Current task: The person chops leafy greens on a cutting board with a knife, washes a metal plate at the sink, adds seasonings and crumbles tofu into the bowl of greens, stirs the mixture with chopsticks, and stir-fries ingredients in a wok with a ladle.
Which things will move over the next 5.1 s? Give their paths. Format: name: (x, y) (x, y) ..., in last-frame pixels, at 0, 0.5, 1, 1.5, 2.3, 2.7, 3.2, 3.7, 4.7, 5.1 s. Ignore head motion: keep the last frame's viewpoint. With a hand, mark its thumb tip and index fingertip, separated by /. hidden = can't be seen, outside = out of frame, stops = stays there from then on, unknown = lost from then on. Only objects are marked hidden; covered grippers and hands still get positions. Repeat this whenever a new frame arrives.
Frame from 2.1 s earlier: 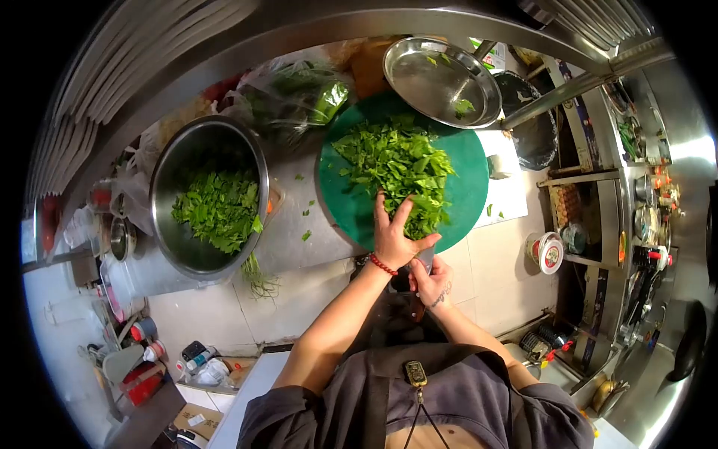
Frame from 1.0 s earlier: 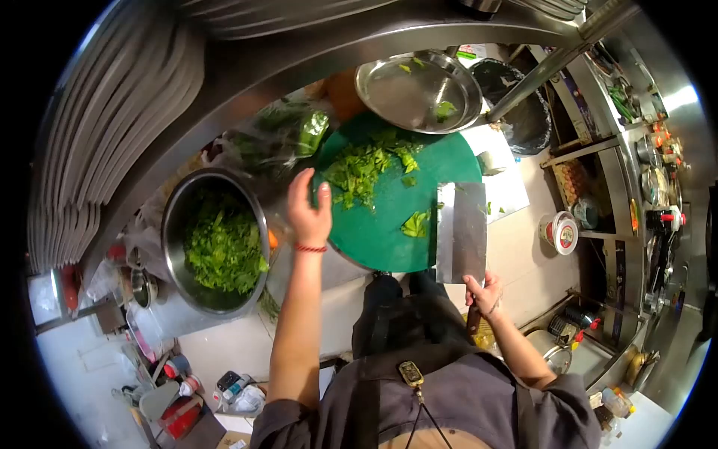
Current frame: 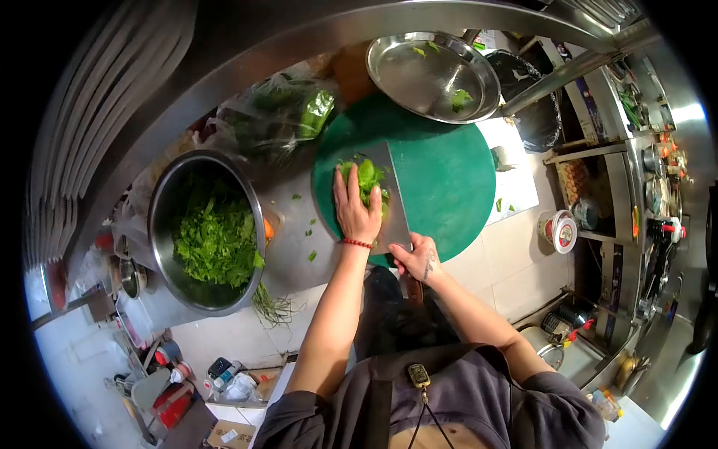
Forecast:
cleaver with wooden handle: (387, 208) (259, 234) (206, 258) (406, 200) (409, 205) (409, 205) (409, 205) (409, 205) hidden hidden
chopped leafy greens: (365, 182) (196, 229) (215, 247) (215, 247) (215, 247) (215, 247) (215, 247) (215, 247) hidden hidden
shallow round steel plate: (433, 76) (433, 76) (433, 76) (433, 76) (433, 79) (487, 162) (639, 159) (604, 78) (658, 88) (654, 89)
left hand: (378, 188)/(352, 166) (255, 251)/(246, 214) (172, 271)/(179, 240) (170, 265)/(165, 247) (325, 279)/(328, 273) (156, 262)/(148, 259) (507, 204)/(501, 179) (561, 194)/(557, 172) (653, 90)/(651, 86) (648, 90)/(644, 86)
right hand: (394, 247)/(396, 247) (268, 279)/(274, 282) (242, 293)/(248, 292) (426, 241)/(429, 241) (460, 123)/(456, 122) (543, 223)/(538, 216) (655, 188)/(651, 177) (620, 103)/(620, 97) (679, 116)/(678, 117) (661, 82)/(664, 80)

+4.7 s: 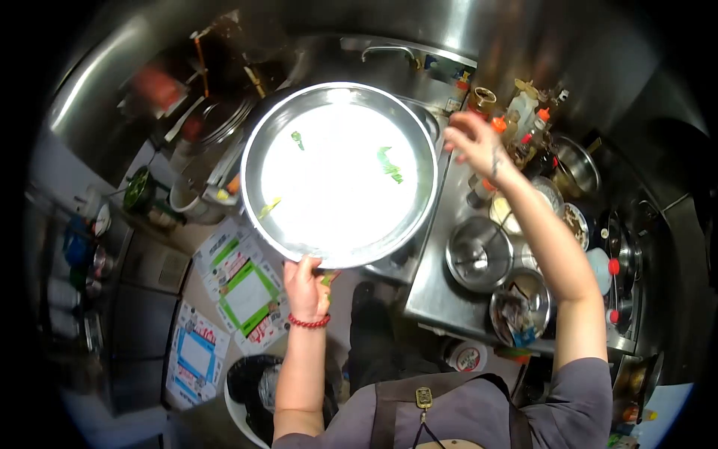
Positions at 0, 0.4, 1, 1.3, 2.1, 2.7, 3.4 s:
shallow round steel plate: (339, 174) (361, 91) (375, 92) (386, 106) (390, 103) (394, 106) (400, 102)
curved steel faucet spout: (387, 49) (367, 42) (393, 65) stops
left hand: (315, 257)/(310, 242) (361, 150)/(357, 144) (375, 148)/(370, 143) (371, 156)/(368, 147) (374, 159)/(371, 152) (364, 152)/(368, 153) (366, 151)/(372, 151)
right hand: (446, 130)/(451, 119) (385, 51)/(388, 37) (432, 87)/(428, 68) (443, 132)/(443, 135) (440, 138)/(439, 113) (441, 153)/(448, 145) (443, 148)/(449, 142)

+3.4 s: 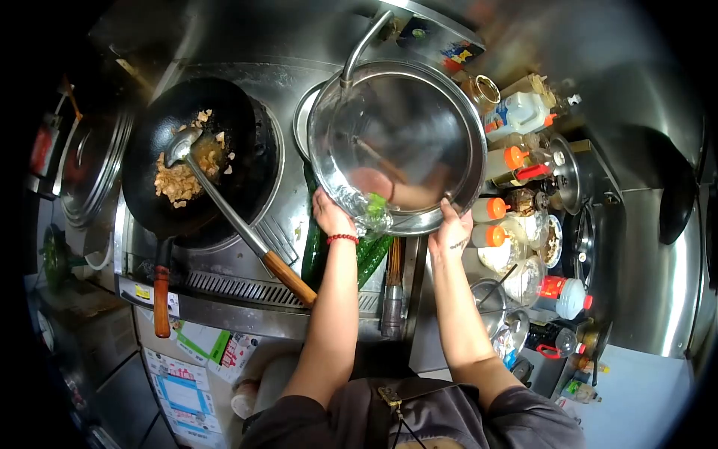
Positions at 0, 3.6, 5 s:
shallow round steel plate: (396, 148) outside outside
left hand: (316, 189)/(322, 182) (521, 408)/(518, 413) outside
right hand: (443, 201)/(451, 189) outside outside

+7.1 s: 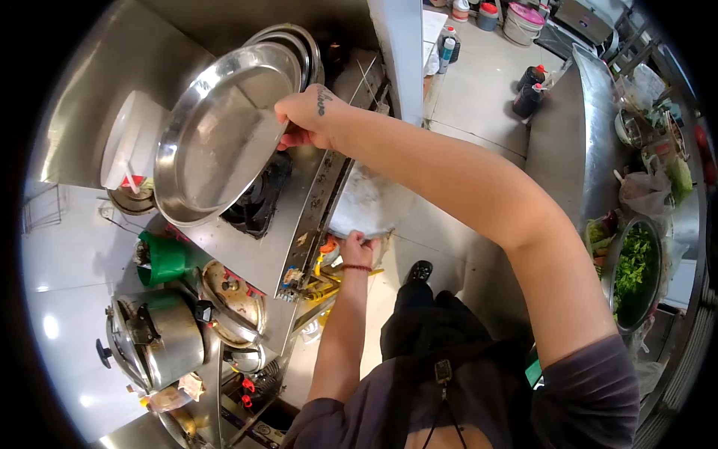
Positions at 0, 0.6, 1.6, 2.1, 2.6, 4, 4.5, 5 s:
chopped leafy greens: (634, 267) (634, 267) (634, 267) (634, 267) (634, 267) outside outside outside
shallow round steel plate: (227, 132) (227, 131) (217, 221) (217, 132) hidden hidden hidden hidden
large steel mixing bowl: (635, 273) (635, 273) (635, 273) (635, 273) (629, 265) (511, 439) outside outside
flour-coated steel basin: (368, 202) (367, 177) (367, 177) (367, 177) (367, 177) hidden hidden hidden
empty steel basin: (292, 54) (292, 54) (191, 73) (254, 156) hidden hidden hidden hidden
left hand: (360, 234)/(358, 231) (326, 241)/(349, 226) (216, 302)/(223, 287) (256, 243)/(257, 236) (517, 256)/(514, 259) (491, 442)/(487, 440) outside outside
right hand: (279, 117)/(281, 113) (278, 123)/(279, 123) (216, 113)/(234, 112) (247, 203)/(259, 181) (617, 311)/(626, 306) outside outside outside

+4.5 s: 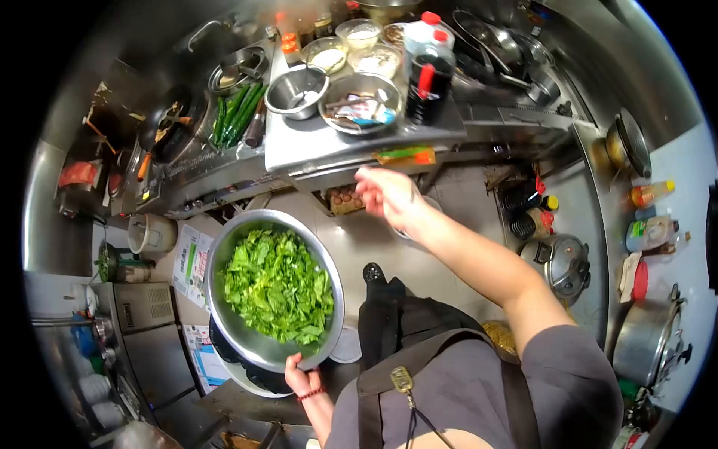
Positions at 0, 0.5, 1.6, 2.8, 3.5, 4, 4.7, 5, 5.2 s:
chopped leafy greens: (277, 286) (249, 223) (249, 187) (243, 191) (243, 196) (245, 191) (216, 202) (230, 213) (214, 216)
large steel mixing bowl: (275, 290) (249, 229) (264, 186) (258, 186) (258, 188) (258, 187) (220, 202) (234, 210) (223, 222)
blue and white seasoning bag: (376, 113) (358, 98) (281, 99) (214, 114) (223, 134) (297, 84) (351, 89) stops
small metal spoon: hidden hidden hidden hidden hidden hidden hidden (297, 103) (311, 84)
left hand: (296, 355)/(296, 353) (260, 284)/(258, 284) (266, 245)/(258, 242) (265, 243)/(261, 242) (266, 244)/(261, 241) (265, 244)/(259, 243) (223, 264)/(220, 264) (229, 273)/(226, 271) (230, 289)/(223, 282)
right hand: (362, 173)/(362, 180) (367, 91)/(375, 97) (268, 67)/(268, 64) (201, 94)/(194, 97) (204, 121)/(201, 120) (309, 66)/(302, 60) (385, 100)/(384, 83) (313, 99)/(296, 83) (331, 81)/(321, 75)

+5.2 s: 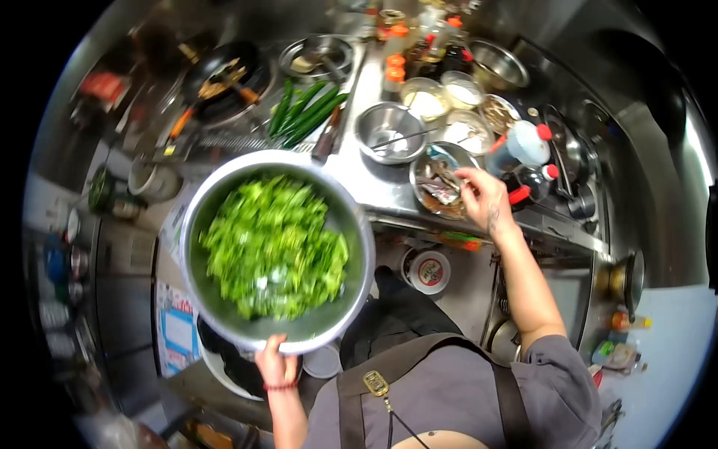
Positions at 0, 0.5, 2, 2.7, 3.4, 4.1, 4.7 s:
chopped leafy greens: (274, 247) (308, 169) (347, 92) (335, 98) (339, 101) stops
large steel mixing bowl: (277, 251) (305, 162) (352, 88) (337, 94) (340, 97) stops
small metal spoon: (447, 174) (473, 134) (485, 99) (452, 90) (500, 117) (499, 116) (489, 73)
left hand: (281, 336)/(270, 322) (285, 240)/(281, 235) (306, 124)/(303, 122) (297, 129)/(292, 126) (299, 131)/(296, 129) stops
right hand: (466, 184)/(461, 172) (462, 143)/(474, 141) (493, 104)/(490, 100) (475, 98)/(469, 97) (496, 120)/(493, 123) (496, 119)/(497, 120) (498, 99)/(496, 96)

